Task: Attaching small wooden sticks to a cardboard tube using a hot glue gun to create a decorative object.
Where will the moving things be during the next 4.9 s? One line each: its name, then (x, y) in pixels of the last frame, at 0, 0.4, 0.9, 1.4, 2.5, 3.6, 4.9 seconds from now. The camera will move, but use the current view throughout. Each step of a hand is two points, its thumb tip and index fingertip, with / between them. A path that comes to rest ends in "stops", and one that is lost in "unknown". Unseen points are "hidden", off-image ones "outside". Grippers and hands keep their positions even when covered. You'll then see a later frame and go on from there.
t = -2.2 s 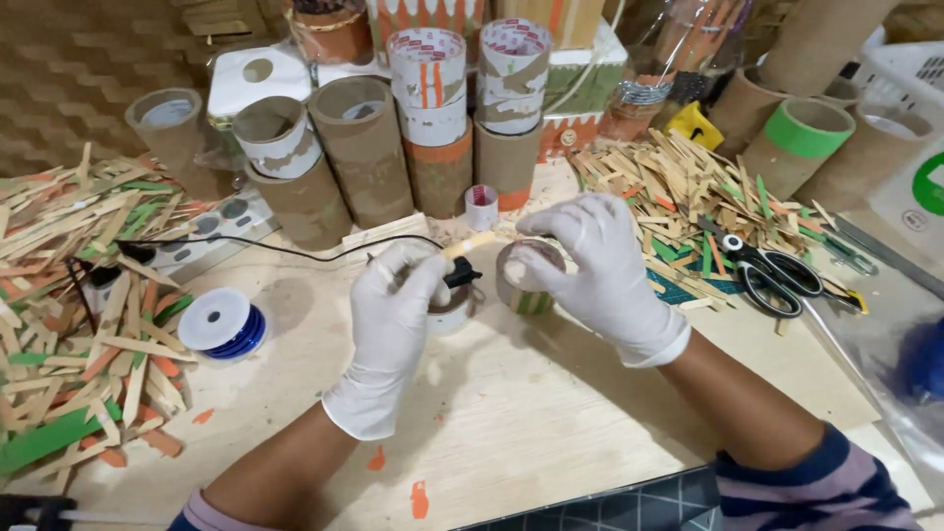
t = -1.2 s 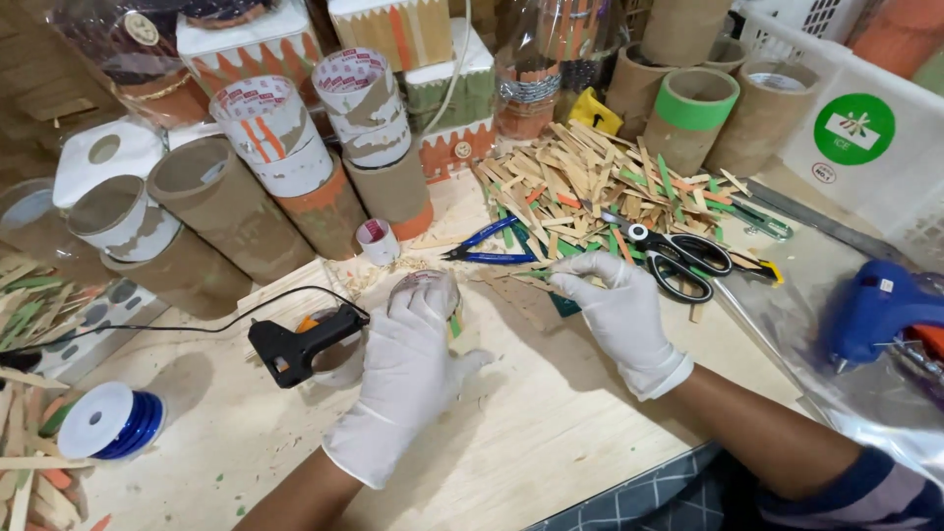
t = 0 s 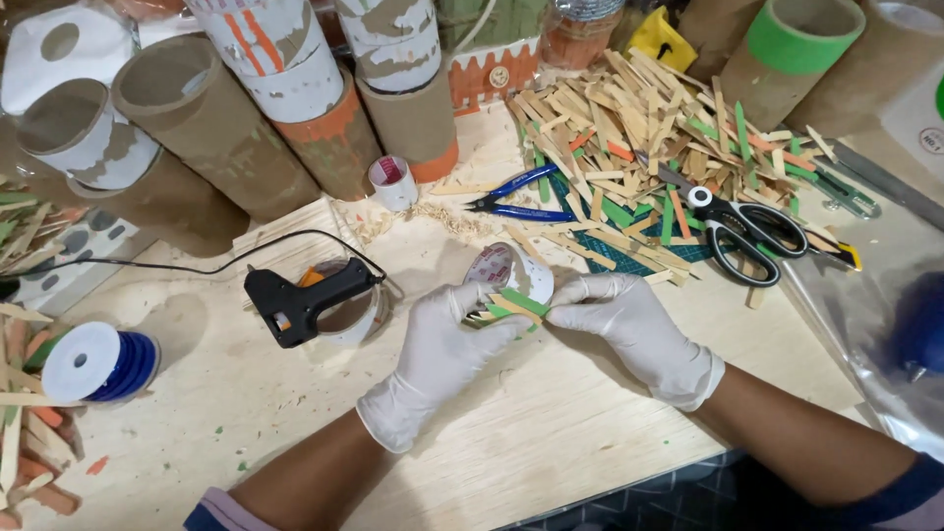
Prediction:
left hand: (541, 323)/(524, 297) (543, 327)/(530, 299) (543, 318)/(529, 299) (541, 313)/(524, 297) (540, 315)/(524, 299) (532, 314)/(515, 297) (525, 322)/(506, 305)
right hand: (543, 317)/(546, 311) (546, 315)/(548, 310) (540, 323)/(545, 318) (535, 331)/(541, 322) (533, 307)/(551, 335) (547, 326)/(589, 316) (535, 334)/(583, 323)

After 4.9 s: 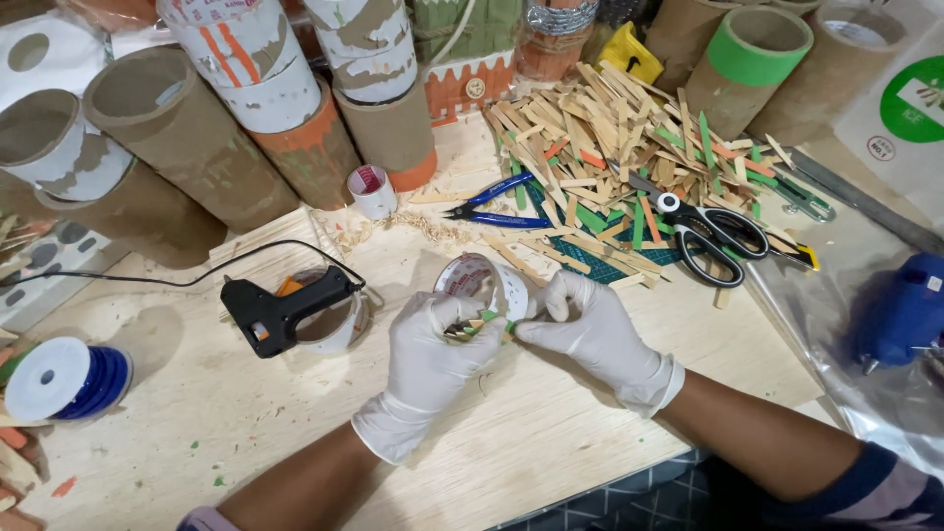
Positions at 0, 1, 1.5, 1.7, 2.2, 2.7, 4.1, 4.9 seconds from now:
short cardboard tube decorated with sticks: (479, 296) (469, 299) (439, 290) (439, 291) (429, 283) stops
left hand: (502, 322)/(483, 306) (501, 323)/(489, 322) (479, 301)/(470, 309) (479, 304)/(455, 329) (474, 297)/(443, 310) (491, 313)/(457, 260) (511, 391)/(515, 394) (500, 353)/(529, 346)
right hand: (513, 334)/(558, 322) (516, 329)/(557, 326) (517, 338)/(560, 346) (514, 347)/(556, 352) (513, 348)/(555, 359) (511, 348)/(557, 358) (538, 312)/(567, 328) (698, 160)/(672, 191)

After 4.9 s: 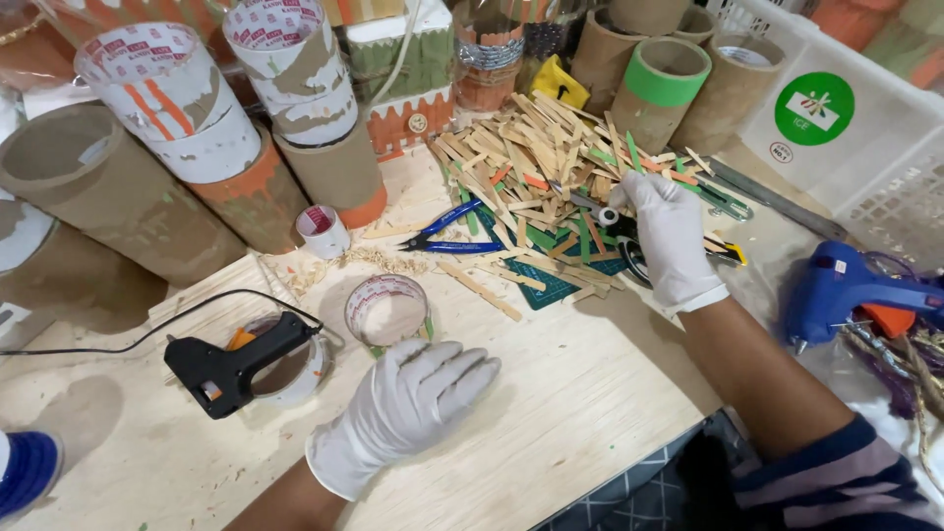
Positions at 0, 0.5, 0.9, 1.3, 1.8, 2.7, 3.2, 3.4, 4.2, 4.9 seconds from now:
left hand: (465, 376)/(492, 366) (461, 370)/(488, 363) (470, 387)/(497, 385) (474, 387)/(497, 386) (468, 387)/(496, 381) (469, 387)/(496, 379) (465, 383)/(493, 376) (471, 382)/(496, 378) (474, 382)/(493, 377) (470, 376)/(490, 371)
right hand: (626, 176)/(608, 205) (580, 212)/(572, 201) (660, 165)/(643, 165) (657, 168)/(657, 160) (648, 186)/(641, 179) (650, 187)/(659, 198) (625, 192)/(624, 194) (608, 193)/(606, 197) (534, 212)/(545, 216) (584, 172)/(582, 166)

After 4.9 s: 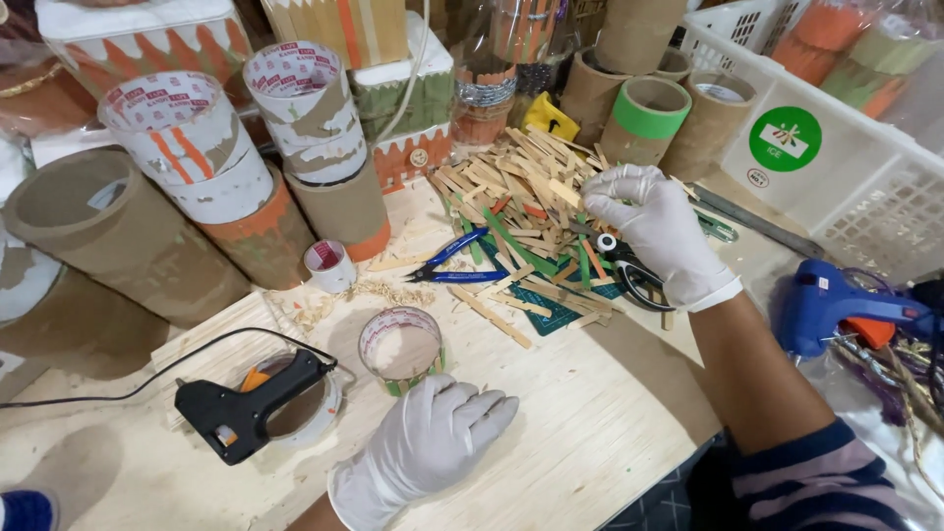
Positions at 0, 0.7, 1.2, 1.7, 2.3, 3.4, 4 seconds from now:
long plain wooden stick: hidden hidden hidden hidden hidden (550, 268) (520, 233)
right hand: (586, 203)/(583, 198) (572, 246)/(570, 246) (585, 229)/(558, 231) (575, 218)/(569, 221) (564, 207)/(565, 212) (554, 228)/(545, 213) (556, 259)/(564, 266)

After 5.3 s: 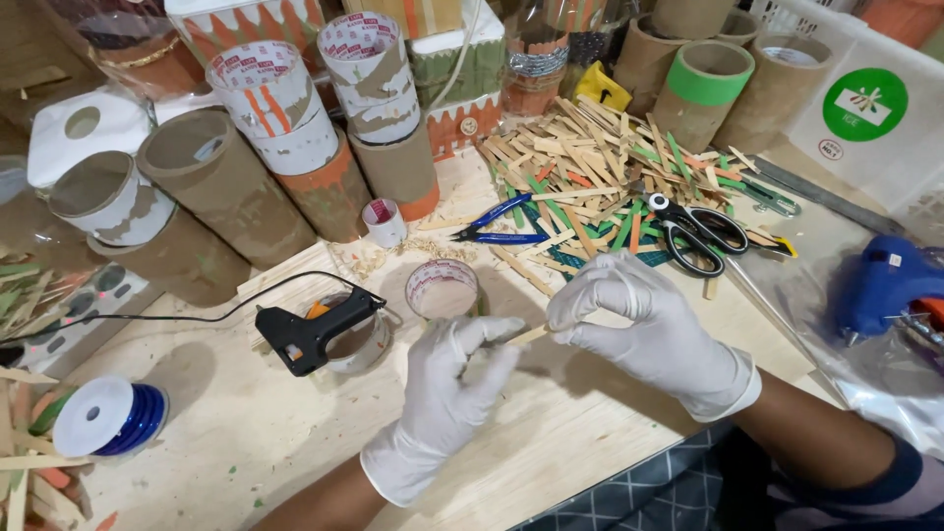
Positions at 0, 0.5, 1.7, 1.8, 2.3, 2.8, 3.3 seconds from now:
black hot glue gun: (314, 327) (314, 327) (366, 218) (382, 168) (382, 217) stops
short plain wooden stick: (527, 336) (501, 337) (282, 242) (283, 235) (257, 219) (276, 221) (276, 220)
left hand: (506, 338)/(519, 326) (479, 340)/(496, 353) (262, 270)/(265, 251) (260, 264)/(264, 247) (239, 248)/(248, 236) (257, 248)/(265, 237) (257, 244)/(268, 240)
right hand: (551, 332)/(561, 336) (515, 330)/(522, 329) (371, 252)/(364, 218) (373, 229)/(377, 203) (376, 251)/(389, 261) (366, 252)/(379, 258) (377, 253)/(385, 256)

